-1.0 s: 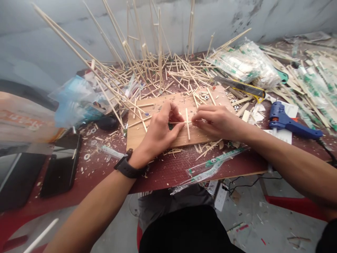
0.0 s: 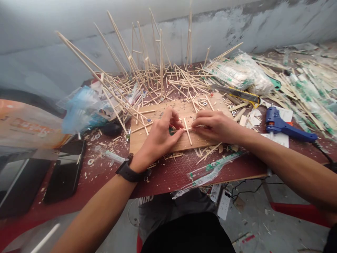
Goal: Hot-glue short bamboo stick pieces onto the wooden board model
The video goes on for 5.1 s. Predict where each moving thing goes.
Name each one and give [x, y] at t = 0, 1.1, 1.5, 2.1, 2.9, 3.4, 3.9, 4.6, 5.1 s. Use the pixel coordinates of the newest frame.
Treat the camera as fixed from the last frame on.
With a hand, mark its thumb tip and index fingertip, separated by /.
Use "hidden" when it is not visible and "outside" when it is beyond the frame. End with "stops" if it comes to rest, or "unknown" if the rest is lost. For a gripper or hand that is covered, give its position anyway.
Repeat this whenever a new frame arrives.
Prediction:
left hand: [181, 130]/[177, 124] [181, 131]/[180, 126] [182, 130]/[179, 124] [177, 126]/[181, 124] [175, 129]/[178, 125] [173, 134]/[177, 126] stops
right hand: [193, 128]/[193, 132] [192, 128]/[191, 131] [192, 128]/[191, 131] [192, 135]/[199, 135] [193, 124]/[194, 127] [191, 127]/[192, 129] [190, 131]/[187, 131] [191, 132]/[183, 134] [190, 130]/[190, 132]

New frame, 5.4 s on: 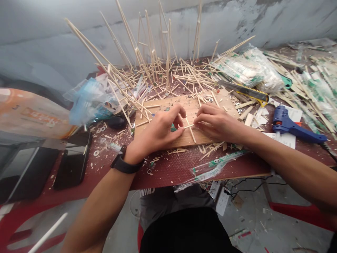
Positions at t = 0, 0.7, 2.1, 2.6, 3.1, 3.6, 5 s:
small bamboo stick cross: [190, 126] [191, 117] [195, 114] [195, 114] [194, 111] [196, 113] [182, 109]
left hand: [181, 127]/[185, 121] [180, 117]/[179, 109] [185, 116]/[178, 107] [186, 115]/[176, 107] [183, 113]/[174, 105] [188, 115]/[176, 105] [172, 112]/[168, 105]
right hand: [195, 124]/[195, 127] [199, 118]/[199, 121] [196, 128]/[194, 121] [198, 121]/[203, 124] [208, 104]/[213, 112] [207, 110]/[210, 115] [202, 112]/[199, 107]

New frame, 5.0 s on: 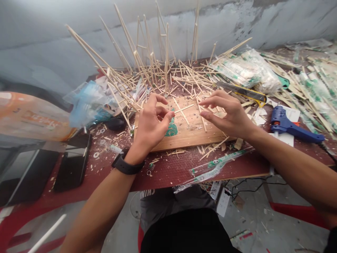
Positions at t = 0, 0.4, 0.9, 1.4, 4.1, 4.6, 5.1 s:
small bamboo stick cross: [181, 110] [179, 114] [187, 121] stops
blue hot glue gun: [285, 124] [285, 124] [285, 124] [285, 124] [289, 126] [307, 119] [272, 109]
left hand: [171, 114]/[167, 106] [169, 116]/[167, 109] [179, 123]/[178, 117] [177, 123]/[180, 118] stops
right hand: [201, 113]/[198, 108] [199, 117]/[195, 114] [198, 118]/[195, 116] [195, 125]/[190, 122] [283, 131]/[287, 127] [292, 131]/[304, 123] unknown

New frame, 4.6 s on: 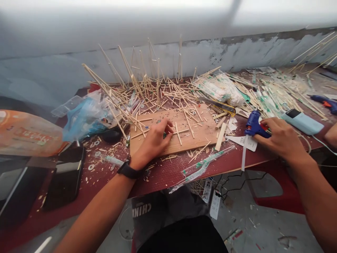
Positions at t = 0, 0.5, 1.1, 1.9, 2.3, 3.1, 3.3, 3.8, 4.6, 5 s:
small bamboo stick cross: [178, 133] [177, 133] [177, 132] [177, 128] [178, 130] [179, 131] [178, 130] [173, 126] [171, 129] [171, 129]
blue hot glue gun: [255, 126] [232, 122] [197, 114] [197, 104] [187, 105] [188, 100] [187, 101] [191, 97] [191, 101] [192, 104]
left hand: [169, 134]/[172, 130] [170, 133]/[172, 130] [169, 132]/[172, 129] [170, 129]/[173, 125] [171, 132]/[170, 126] [168, 134]/[163, 126] [168, 133]/[161, 126] [165, 130]/[159, 124] [170, 134]/[169, 126] [168, 132]/[168, 125]

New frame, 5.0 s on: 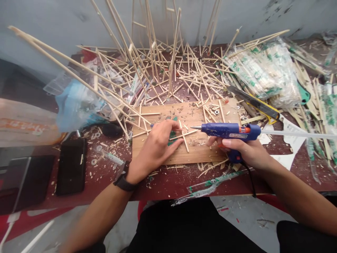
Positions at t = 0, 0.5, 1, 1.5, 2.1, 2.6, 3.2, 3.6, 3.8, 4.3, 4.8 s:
blue hot glue gun: [232, 133] [219, 145] stops
right hand: [216, 140]/[213, 145] [208, 150]/[216, 152] [206, 150]/[212, 152] [206, 149]/[212, 152] [206, 149]/[214, 154] [207, 150]/[216, 155] [207, 149]/[216, 156] [207, 150]/[215, 156] [207, 150]/[217, 156] [207, 149]/[214, 154] [207, 148]/[213, 152]

